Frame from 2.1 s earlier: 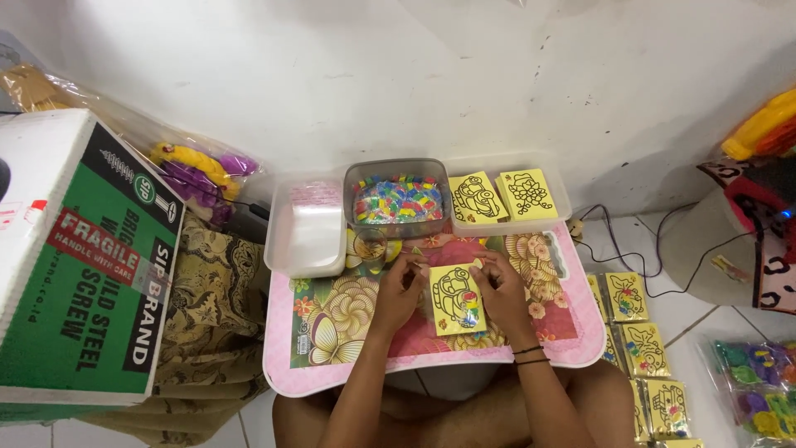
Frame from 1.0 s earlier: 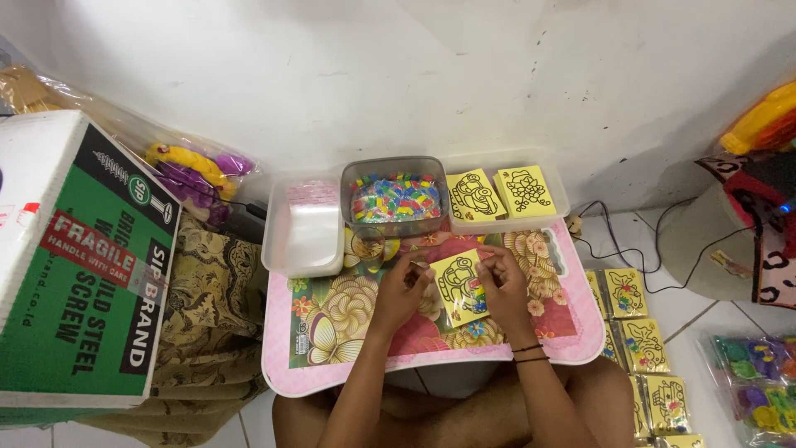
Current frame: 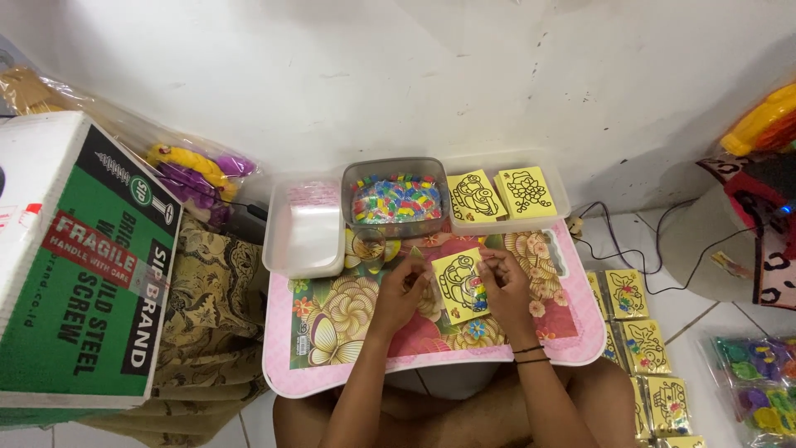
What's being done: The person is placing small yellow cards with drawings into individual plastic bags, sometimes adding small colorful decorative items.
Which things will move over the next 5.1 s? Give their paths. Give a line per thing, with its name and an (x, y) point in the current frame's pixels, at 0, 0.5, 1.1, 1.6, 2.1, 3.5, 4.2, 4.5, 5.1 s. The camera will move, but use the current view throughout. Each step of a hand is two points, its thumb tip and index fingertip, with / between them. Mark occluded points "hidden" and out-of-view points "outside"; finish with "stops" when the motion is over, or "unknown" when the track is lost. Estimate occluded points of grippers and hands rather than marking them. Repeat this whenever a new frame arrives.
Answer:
bagged yellow card with colorful pieces: (461, 285) (458, 282) (460, 274) (476, 272) (498, 281) (533, 283) (659, 363) (621, 390) (629, 391)
right hand: (481, 263)/(481, 254) (477, 267)/(482, 251) (482, 267)/(481, 261) (481, 281)/(491, 258) (501, 295)/(509, 272) (529, 294)/(544, 277) (659, 371)/(662, 352) (618, 398)/(617, 380) (660, 355)/(659, 342)

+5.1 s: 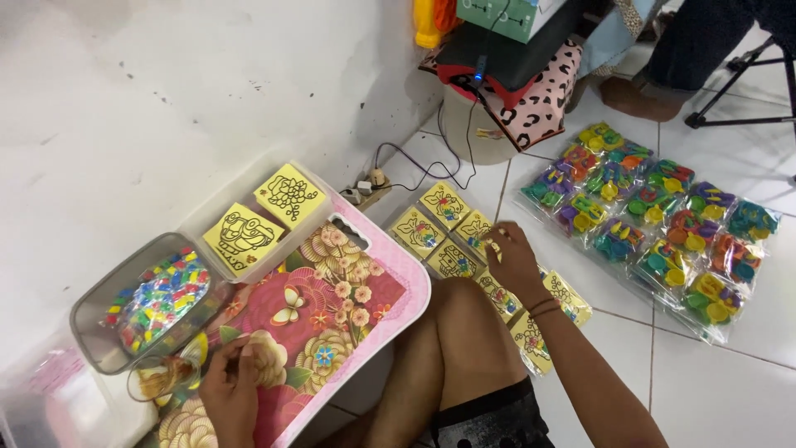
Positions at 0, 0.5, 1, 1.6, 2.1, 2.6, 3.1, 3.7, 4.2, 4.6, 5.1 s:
clear plastic bag: hidden hidden hidden hidden (118, 381) outside (245, 324) (268, 328) (272, 348) (274, 344) (284, 343)
left hand: (249, 354)/(249, 342) (232, 362)/(235, 349) (240, 363)/(238, 350) (66, 359)/(82, 377) (131, 391)/(122, 401) (15, 363)/(21, 383) (254, 354)/(255, 359) (262, 348)/(264, 349) (253, 344)/(261, 351) (256, 349)/(269, 349) (273, 353)/(272, 357)
right hand: (490, 250)/(482, 241) (271, 319)/(255, 310) (251, 348)/(249, 342) (254, 337)/(256, 335) (256, 337)/(258, 335) (257, 339)/(263, 337) (270, 322)/(256, 312) (270, 312)/(276, 313) (275, 312)/(277, 312) (268, 322)/(271, 317) (270, 296)/(279, 304)

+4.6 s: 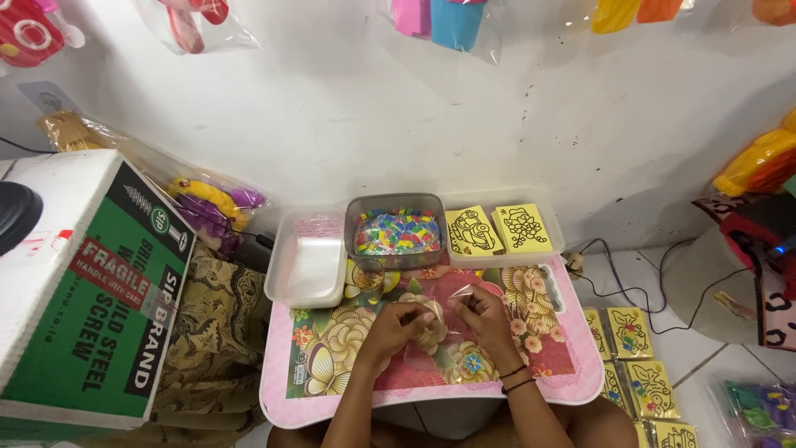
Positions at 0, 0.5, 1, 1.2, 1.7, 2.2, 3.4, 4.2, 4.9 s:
yellow card with car drawing: (473, 230) (473, 230) (473, 230) (473, 230) (470, 230) (487, 239) (496, 263) (483, 279) (464, 299)
left hand: (431, 316)/(435, 323) (433, 328)/(428, 330) (430, 320)/(420, 328) (430, 321)/(419, 329) (429, 320)/(416, 327) (427, 318)/(414, 326) (435, 334)/(422, 338) (431, 334)/(424, 340) (436, 325)/(432, 326)
right hand: (446, 304)/(448, 302) (464, 288)/(463, 298) (482, 288)/(493, 268) (483, 280)/(482, 259) (473, 252)/(481, 261) (507, 261)/(516, 231) (504, 281)/(529, 261) (512, 280)/(513, 269) (490, 287)/(483, 273)

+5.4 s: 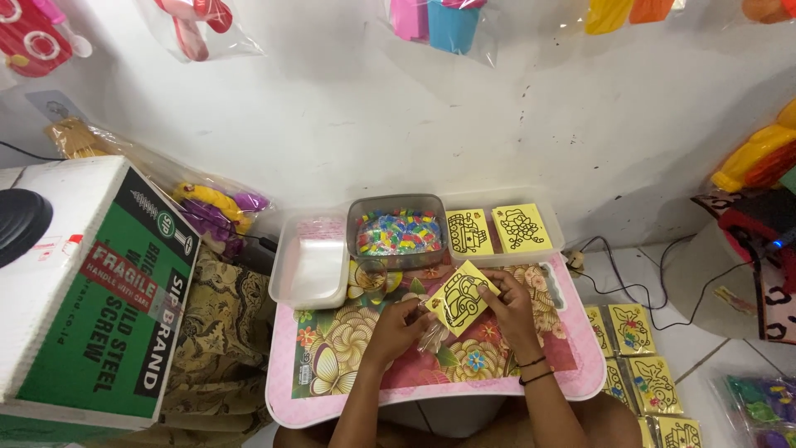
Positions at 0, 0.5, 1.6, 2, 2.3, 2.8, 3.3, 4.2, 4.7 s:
clear plastic bag: (438, 330) (439, 323) (443, 295) (432, 293) stops
yellow card with car drawing: (463, 297) (460, 294) (452, 291) (440, 291) (439, 295) (435, 297) (430, 296) (426, 296) (422, 300)
left hand: (432, 318)/(430, 326) (430, 315)/(429, 323) (420, 303)/(423, 301) (415, 300)/(414, 309) (415, 301)/(415, 310) (412, 300)/(413, 306) (408, 300)/(411, 300) stops
right hand: (480, 287)/(481, 274) (470, 292)/(478, 272) (477, 288)/(482, 273) (471, 292)/(475, 277) (468, 292)/(469, 281) (476, 288)/(469, 288) (476, 287)/(462, 288) (476, 285)/(460, 288) (471, 292)/(457, 297)

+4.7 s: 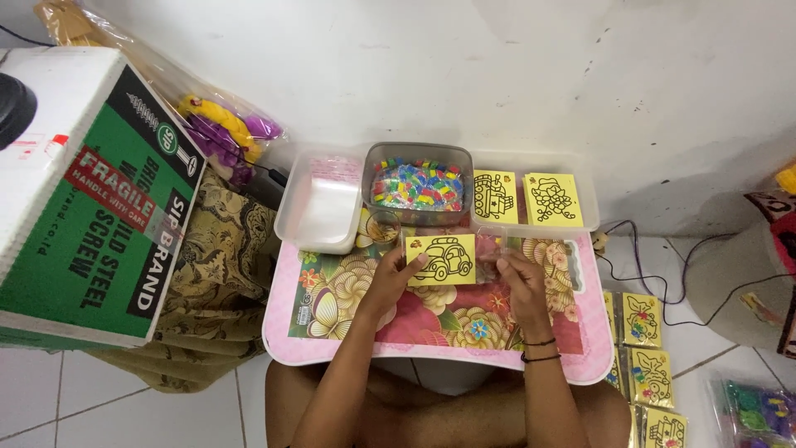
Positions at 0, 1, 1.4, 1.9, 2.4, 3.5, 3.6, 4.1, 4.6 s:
right hand: (497, 260)/(479, 263) (493, 274)/(480, 270) (495, 269)/(479, 261) (486, 275)/(475, 263) (492, 273)/(487, 278) (424, 224)/(428, 211) (427, 221)/(433, 224) (424, 223)/(430, 216) (423, 221)/(423, 206)

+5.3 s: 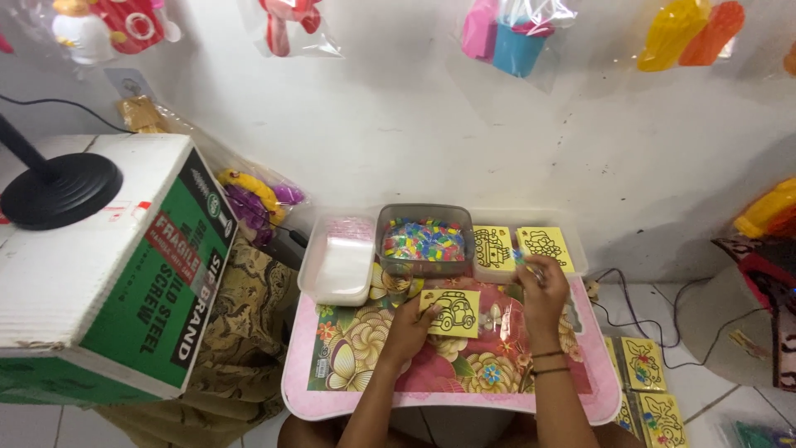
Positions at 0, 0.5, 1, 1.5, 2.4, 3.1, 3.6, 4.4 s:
clear plastic bag: (465, 314) (463, 308) (466, 315) (473, 323) (474, 332) (472, 329) (474, 333) (476, 336)
yellow card with car drawing: (450, 312) (447, 307) (451, 314) (459, 322) (463, 330) (461, 328) (465, 331) (465, 335)
small packet of colorful pieces: (527, 266) (504, 306) (497, 313) (495, 315) (467, 322) (469, 321) (468, 322) (459, 321)
left hand: (435, 308)/(441, 302) (431, 303)/(436, 302) (441, 306)/(443, 314) (445, 316)/(453, 315) (458, 322)/(459, 331) (453, 321)/(459, 326) (453, 326)/(454, 332) (450, 323)/(450, 339)
right hand: (516, 268)/(523, 257) (517, 306)/(514, 294) (503, 316)/(511, 290) (491, 317)/(506, 292) (471, 334)/(480, 314) (484, 331)/(489, 323) (486, 325)/(492, 329) (482, 324)/(487, 331)

